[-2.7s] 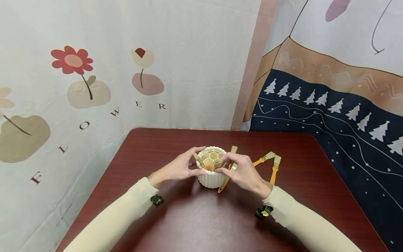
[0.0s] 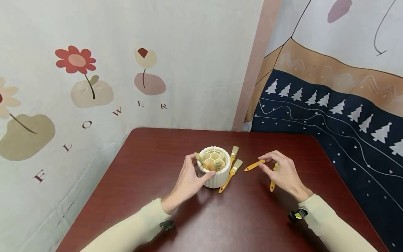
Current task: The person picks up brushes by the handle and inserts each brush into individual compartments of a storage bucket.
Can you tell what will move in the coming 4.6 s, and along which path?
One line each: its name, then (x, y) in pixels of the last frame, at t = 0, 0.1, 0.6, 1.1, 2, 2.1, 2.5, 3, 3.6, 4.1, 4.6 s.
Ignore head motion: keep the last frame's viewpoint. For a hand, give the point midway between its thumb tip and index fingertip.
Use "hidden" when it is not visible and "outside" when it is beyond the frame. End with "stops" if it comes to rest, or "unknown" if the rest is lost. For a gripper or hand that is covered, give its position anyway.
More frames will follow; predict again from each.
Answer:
yellow-handled paintbrush: (273, 182) (273, 182) (273, 182) (275, 174) (282, 167) (283, 168) (283, 167) (285, 165) (286, 161) (284, 156) (279, 154)
right hand: (254, 163) (256, 163) (265, 162) (268, 168) (279, 170) (279, 168) (278, 166) (280, 165) (282, 157) (278, 151) (274, 150)

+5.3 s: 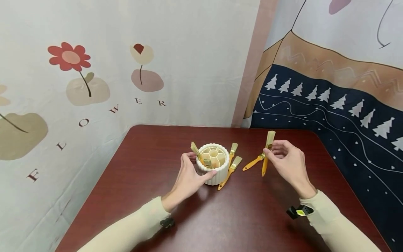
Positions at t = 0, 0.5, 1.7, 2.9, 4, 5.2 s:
yellow-handled paintbrush: (268, 153) (257, 154) (235, 152) (222, 154) (218, 165) (214, 164)
right hand: (263, 148) (252, 150) (231, 150) (218, 154) (212, 168) (212, 167)

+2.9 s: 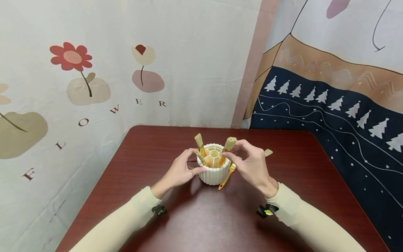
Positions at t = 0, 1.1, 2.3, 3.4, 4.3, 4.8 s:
yellow-handled paintbrush: (225, 153) (222, 164) (217, 164) (211, 162) stops
right hand: (220, 153) (214, 168) (214, 167) (218, 164) (240, 160) (252, 158)

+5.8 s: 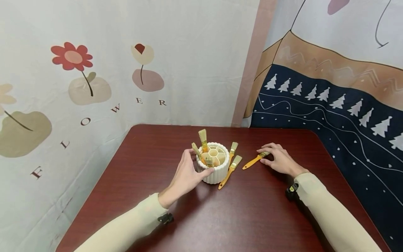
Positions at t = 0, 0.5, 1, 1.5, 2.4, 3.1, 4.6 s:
yellow-handled paintbrush: (258, 158) (257, 160) (260, 159) (260, 153) (259, 145) (258, 142) (248, 147)
right hand: (254, 157) (256, 159) (260, 160) (261, 156) (259, 146) (258, 142) (245, 145)

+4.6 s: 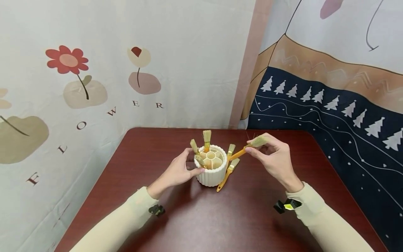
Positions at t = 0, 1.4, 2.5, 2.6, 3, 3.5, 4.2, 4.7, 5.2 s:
yellow-handled paintbrush: (247, 149) (225, 155) (220, 160) (219, 160) (217, 163) stops
right hand: (243, 147) (218, 159) (212, 165) (211, 166) (209, 167) (208, 167) (207, 169) (208, 168) (212, 167)

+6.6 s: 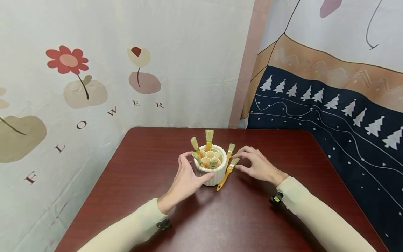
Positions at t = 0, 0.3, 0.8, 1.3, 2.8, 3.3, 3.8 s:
yellow-handled paintbrush: (228, 174) (227, 173) (227, 173) (228, 174) (238, 182) (240, 173) (242, 164)
right hand: (229, 163) (226, 166) (225, 168) (227, 171) (240, 183) (241, 174) (242, 163)

